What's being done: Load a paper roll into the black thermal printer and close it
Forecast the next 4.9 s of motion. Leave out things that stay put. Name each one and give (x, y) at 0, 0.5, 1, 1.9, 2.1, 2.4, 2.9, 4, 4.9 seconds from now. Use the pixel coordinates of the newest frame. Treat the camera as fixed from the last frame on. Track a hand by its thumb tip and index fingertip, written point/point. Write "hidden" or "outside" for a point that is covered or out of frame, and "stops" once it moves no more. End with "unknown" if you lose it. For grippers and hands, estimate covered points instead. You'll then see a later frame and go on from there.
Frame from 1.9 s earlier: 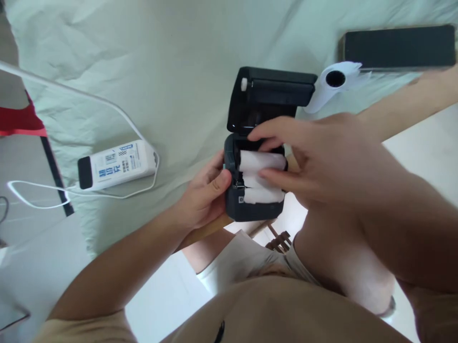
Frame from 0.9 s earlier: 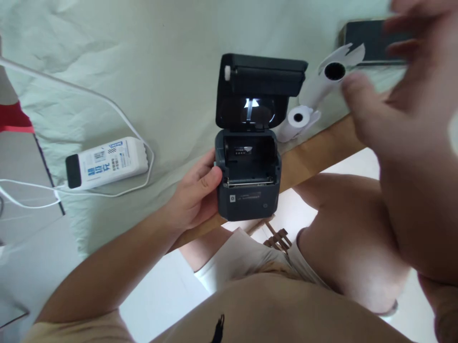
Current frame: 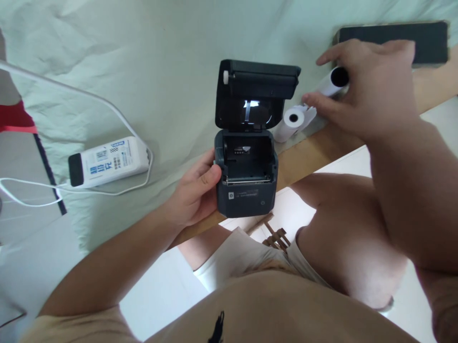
black thermal printer: (247, 166) (243, 167) (244, 163) (237, 161) (236, 161) (241, 162) (240, 167) (238, 164) (241, 156)
thin white paper roll with wide core: (331, 83) (321, 98) (298, 116) (237, 164) (237, 165) (248, 171) (251, 191) (244, 186) (242, 162)
left hand: (225, 159)/(242, 151) (224, 162)/(242, 152) (233, 174)/(237, 151) (242, 192)/(229, 152) (242, 186)/(229, 154) (252, 189)/(231, 149) (244, 194)/(227, 150) (210, 142)/(233, 144) (207, 147)/(233, 146)
right hand: (298, 100)/(309, 65) (303, 119)/(305, 93) unknown

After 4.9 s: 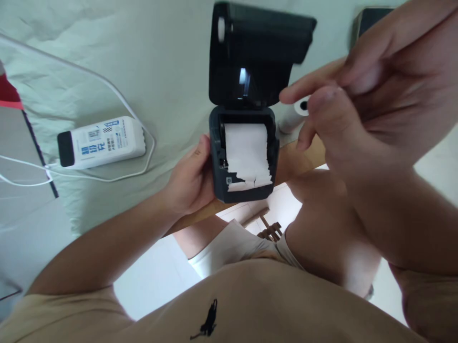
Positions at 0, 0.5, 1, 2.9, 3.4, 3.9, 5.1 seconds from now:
black thermal printer: (245, 145) (248, 151) (246, 148) (243, 147) (240, 149) (244, 159) (244, 156)
thick white paper roll with narrow core: (296, 112) (296, 112) (296, 112) (250, 144) (243, 156) (251, 182) (249, 178)
thin white paper roll with wide core: (246, 149) (250, 149) hidden (350, 67) stops
left hand: (209, 132)/(237, 133) (215, 134)/(234, 138) (212, 133)/(234, 139) (231, 146)/(238, 135) (249, 178)/(233, 136) (240, 187)/(233, 134) (213, 131)/(235, 137)

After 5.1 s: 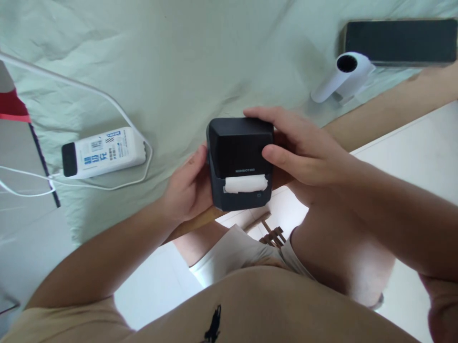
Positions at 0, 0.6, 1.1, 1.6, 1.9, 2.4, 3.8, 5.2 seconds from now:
thick white paper roll with narrow core: (245, 184) (243, 187) (244, 184) (246, 158) (252, 166) (355, 77) hidden (287, 111)
thin white paper roll with wide core: (338, 76) (338, 76) (338, 76) (338, 76) (338, 76) hidden (283, 147) (245, 168)
left hand: (210, 140)/(231, 144) (220, 146)/(232, 145) (211, 142)/(227, 145) (221, 145)/(236, 145) (231, 157)/(241, 149) (228, 151)/(242, 149) (223, 154)/(240, 152) (241, 199)/(225, 131)
right hand: (256, 149)/(238, 118) (259, 176)/(247, 133) (257, 175)/(253, 139) (261, 133)/(263, 134) (249, 164)/(238, 147) (309, 106)/(310, 82) (269, 147)/(244, 125) (268, 154)/(269, 135)

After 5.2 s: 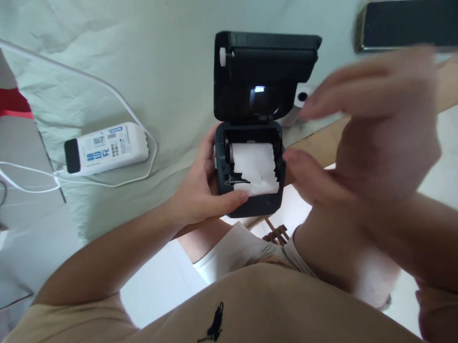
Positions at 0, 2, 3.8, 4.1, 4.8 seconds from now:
thick white paper roll with narrow core: (300, 100) (300, 100) (300, 100) (300, 100) (310, 90)
thin white paper roll with wide core: (253, 165) (252, 184) (406, 34) (359, 56) (356, 61)
left hand: (249, 198)/(231, 125) (215, 146)/(231, 144) (217, 141)/(238, 147) stops
right hand: (281, 149)/(285, 127) (274, 155)/(306, 151) (358, 48)/(368, 22) (329, 89)/(347, 38) (287, 115)/(293, 82)

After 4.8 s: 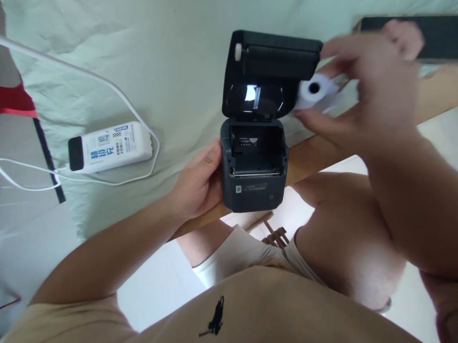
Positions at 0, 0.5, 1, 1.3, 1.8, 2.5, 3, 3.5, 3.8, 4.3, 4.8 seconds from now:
black thermal printer: (255, 155) (254, 156) (250, 157) (252, 157) (254, 158) (252, 164) (250, 164) (252, 162) (253, 162) (254, 160) (254, 155)
thick white paper roll with narrow core: (313, 93) (261, 149) (250, 165) (254, 165) (255, 172) (255, 186) (253, 186) (255, 182) (255, 183) (255, 183) (258, 155)
left hand: (222, 142)/(244, 145) (246, 162)/(247, 142) (250, 185)/(245, 143) (253, 189)/(243, 137) (252, 191)/(247, 137) (230, 149)/(247, 134) (232, 151)/(249, 136) (224, 142)/(237, 138) (226, 143)/(238, 142) (229, 146)/(231, 146) (232, 146)/(246, 132)
right hand: (288, 118)/(295, 88) (269, 144)/(268, 149) (253, 202)/(259, 190) (283, 148)/(294, 84) (292, 165)/(297, 160) (265, 163)/(259, 121) (263, 162)/(255, 122) (267, 156)/(254, 125) (274, 155)/(266, 122) (272, 173)/(272, 125) (267, 133)/(269, 133)

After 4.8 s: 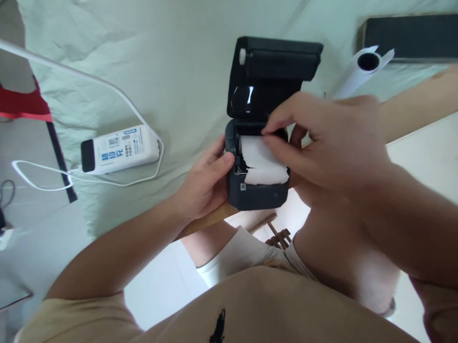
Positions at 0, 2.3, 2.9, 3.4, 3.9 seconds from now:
black thermal printer: (258, 157) (259, 161) (257, 161) (256, 160) (259, 167)
thick white paper roll with narrow core: (262, 156) (306, 105) stops
thin white paper roll with wide core: (357, 74) hidden (261, 165) (256, 167) (265, 186)
left hand: (236, 148)/(250, 134) (241, 149)/(253, 143) (242, 150)/(253, 142) (258, 187)/(233, 124) (257, 193)/(236, 130)

